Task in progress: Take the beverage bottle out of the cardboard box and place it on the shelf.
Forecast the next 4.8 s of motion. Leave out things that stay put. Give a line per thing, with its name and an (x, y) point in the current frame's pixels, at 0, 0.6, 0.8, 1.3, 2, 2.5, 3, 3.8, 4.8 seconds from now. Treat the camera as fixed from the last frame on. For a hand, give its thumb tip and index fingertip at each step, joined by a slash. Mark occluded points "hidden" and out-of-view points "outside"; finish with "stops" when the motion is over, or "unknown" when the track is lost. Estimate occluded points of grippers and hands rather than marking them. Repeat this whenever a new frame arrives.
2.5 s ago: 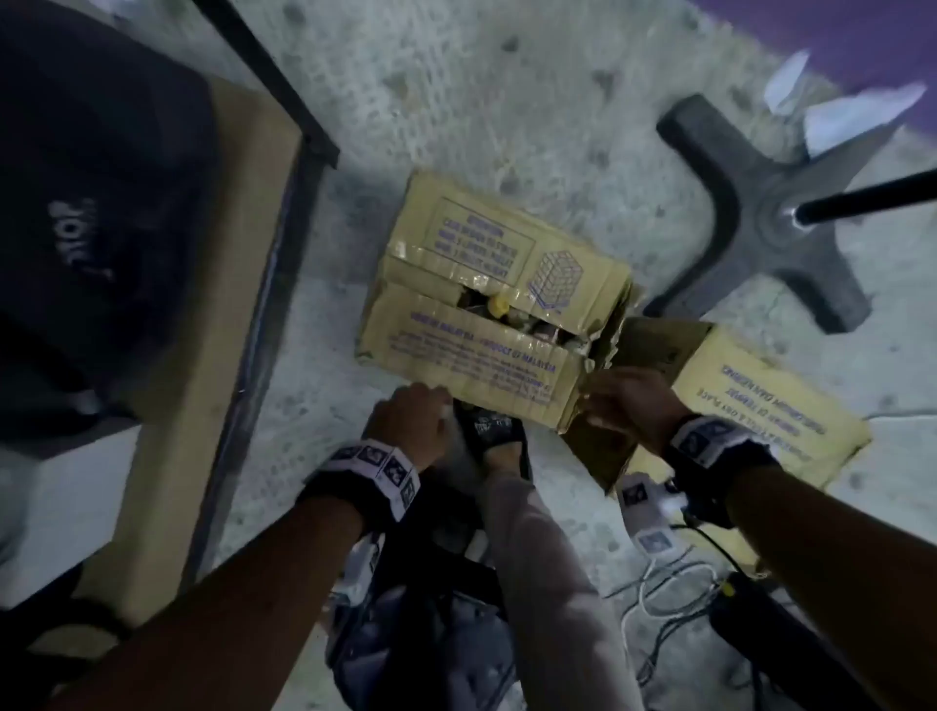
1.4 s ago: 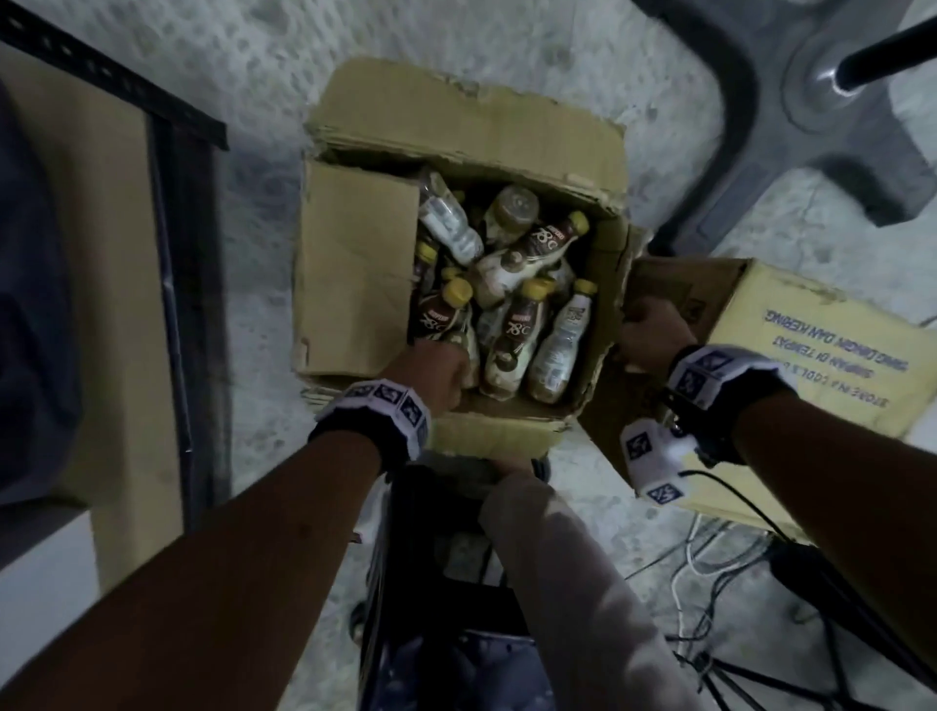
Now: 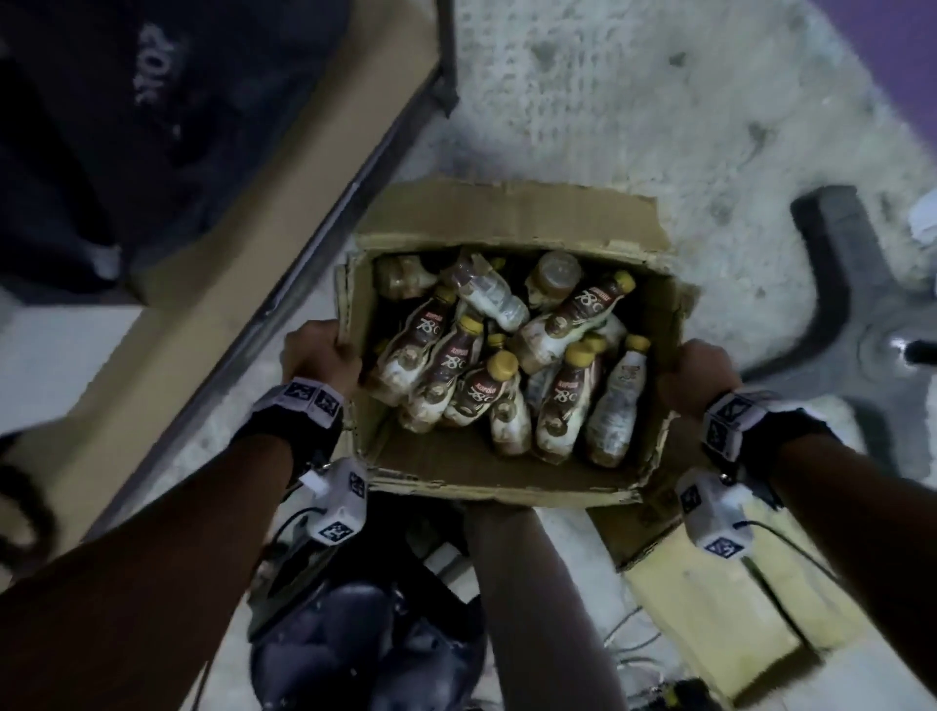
open cardboard box of bottles: (509, 359) (206, 502) (122, 580) (138, 576) (227, 494) (241, 493) stops
yellow-capped coffee bottle: (413, 344) (413, 344) (413, 344) (413, 344) (413, 344) (230, 491) (203, 575) hidden hidden
yellow-capped coffee bottle: (564, 403) (564, 403) (564, 403) (564, 403) (564, 403) (393, 400) (374, 445) outside hidden
left hand: (342, 348)/(338, 360) (40, 602)/(61, 583) outside/(10, 672) (59, 675)/(60, 690) (139, 551)/(133, 562) (217, 494)/(197, 500) (156, 589)/(180, 584) unknown
right hand: (665, 376)/(682, 385) (390, 396)/(399, 395) (271, 449)/(294, 433) (231, 452)/(236, 453) (294, 406)/(310, 397) (295, 478)/(316, 421) (246, 549)/(259, 533) unknown

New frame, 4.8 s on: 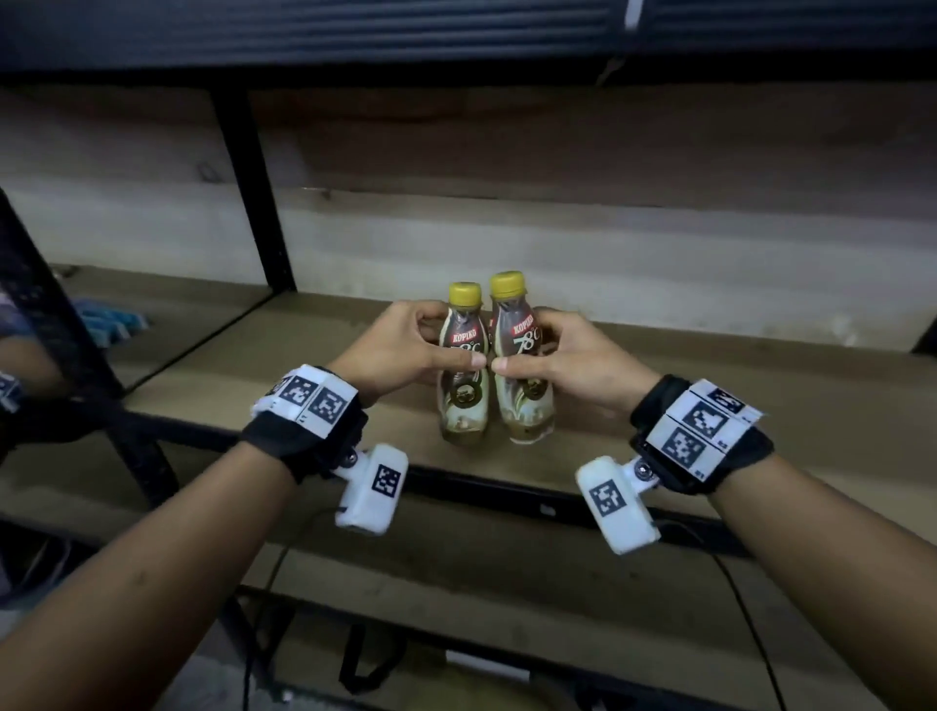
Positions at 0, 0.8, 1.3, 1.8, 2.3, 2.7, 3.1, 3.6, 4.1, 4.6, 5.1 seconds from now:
yellow-capped coffee bottle: (464, 362) (289, 266) (282, 260) stops
yellow-capped coffee bottle: (520, 358) (322, 273) (314, 262) (312, 264) (305, 250) stops
left hand: (483, 364)/(482, 332) (300, 255)/(281, 253) (285, 247)/(277, 247) (275, 240)/(266, 234) (330, 262)/(325, 255) (478, 334)/(475, 323) (516, 428)/(513, 423) outside outside outside outside
right hand: (494, 367)/(492, 330) (299, 278)/(310, 267) (291, 258)/(310, 252) (297, 260)/(323, 253) (385, 273)/(399, 259) (524, 337)/(539, 331) (528, 456)/(534, 441) outside outside outside outside

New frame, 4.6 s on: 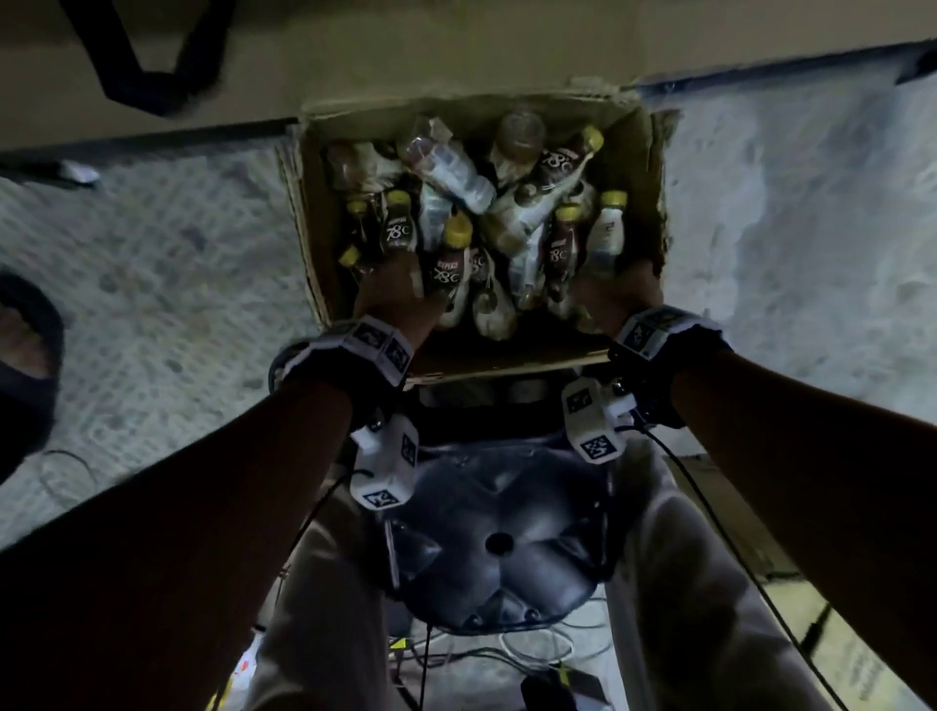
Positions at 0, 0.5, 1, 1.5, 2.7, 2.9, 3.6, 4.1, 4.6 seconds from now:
yellow-capped coffee bottle: (452, 268) (446, 269) (335, 368) hidden hidden hidden hidden hidden hidden
yellow-capped coffee bottle: (602, 249) (573, 276) (595, 348) hidden hidden hidden hidden hidden hidden
left hand: (450, 288)/(423, 267) (470, 285)/(449, 257) (396, 364)/(373, 329) unknown
right hand: (561, 276)/(600, 274) (538, 291)/(584, 274) (555, 400)/(563, 392) unknown

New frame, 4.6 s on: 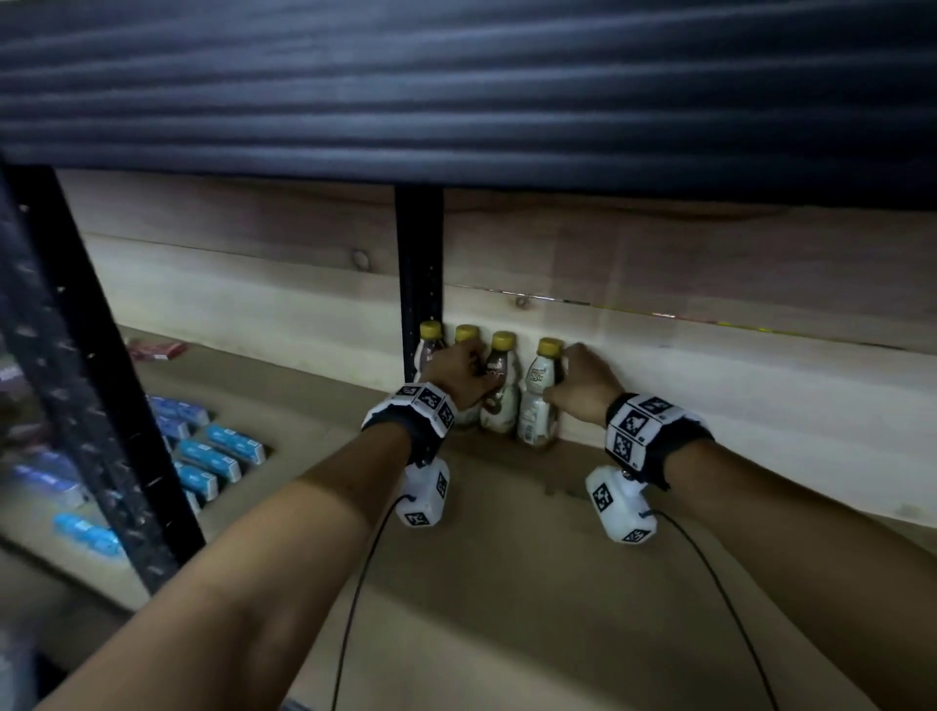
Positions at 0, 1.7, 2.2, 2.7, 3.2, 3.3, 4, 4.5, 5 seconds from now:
yellow-capped coffee bottle: (542, 393) hidden hidden hidden hidden hidden hidden hidden (532, 371)
left hand: (497, 374)/(482, 355) outside outside outside outside outside outside outside outside
right hand: (542, 395)/(556, 372) outside outside unknown

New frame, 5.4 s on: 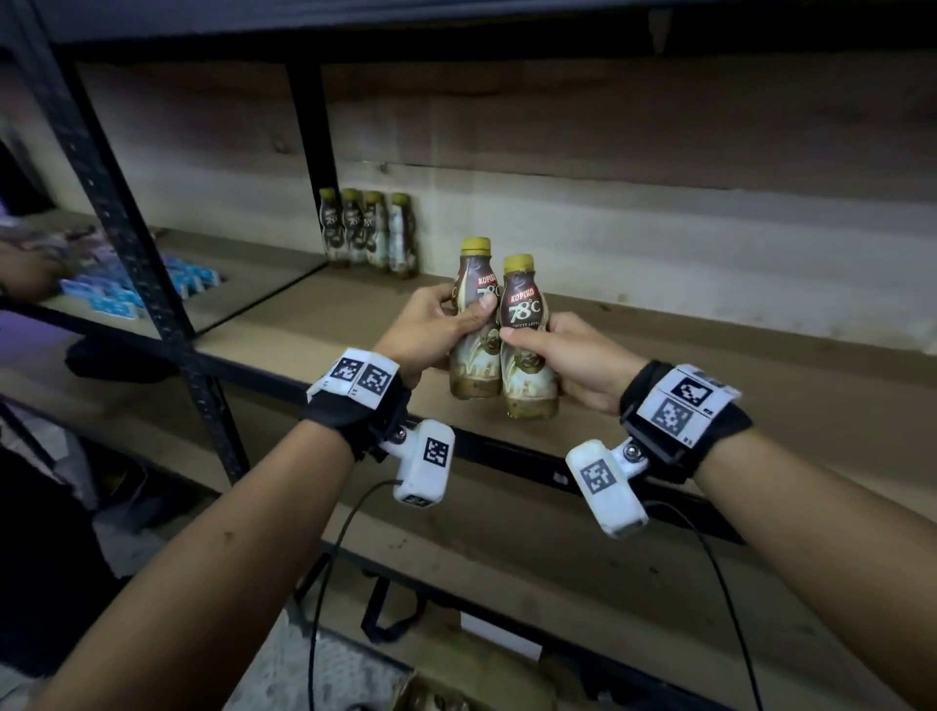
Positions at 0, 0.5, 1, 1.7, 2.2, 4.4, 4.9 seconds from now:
yellow-capped coffee bottle: (476, 318) (435, 258) (427, 230) stops
yellow-capped coffee bottle: (526, 336) (480, 265) (461, 243) (453, 242) stops
left hand: (496, 296)/(493, 300) (453, 255)/(442, 251) (440, 233)/(424, 230) (430, 242)/(423, 225) (420, 247)/(414, 247) unknown
right hand: (500, 333)/(491, 332) (449, 256)/(461, 256) (437, 246)/(458, 241) (436, 245)/(448, 243) (461, 267)/(478, 260) unknown

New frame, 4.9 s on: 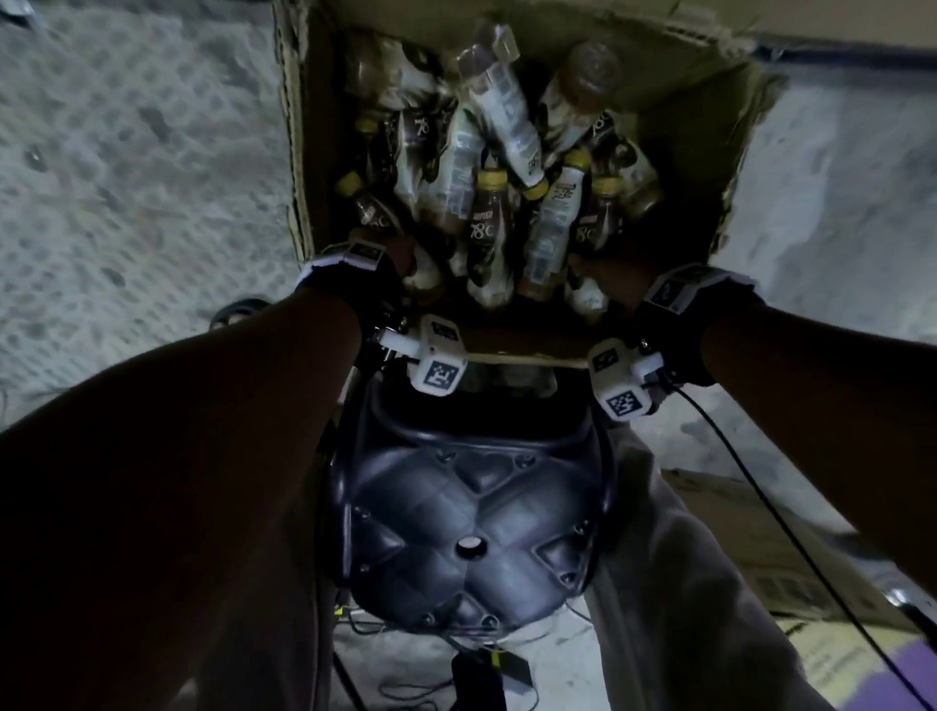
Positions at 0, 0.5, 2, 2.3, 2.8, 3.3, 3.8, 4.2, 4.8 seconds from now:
yellow-capped coffee bottle: (402, 255) (416, 286) hidden hidden hidden hidden hidden hidden hidden
yellow-capped coffee bottle: (596, 263) (598, 290) hidden hidden hidden hidden hidden hidden hidden

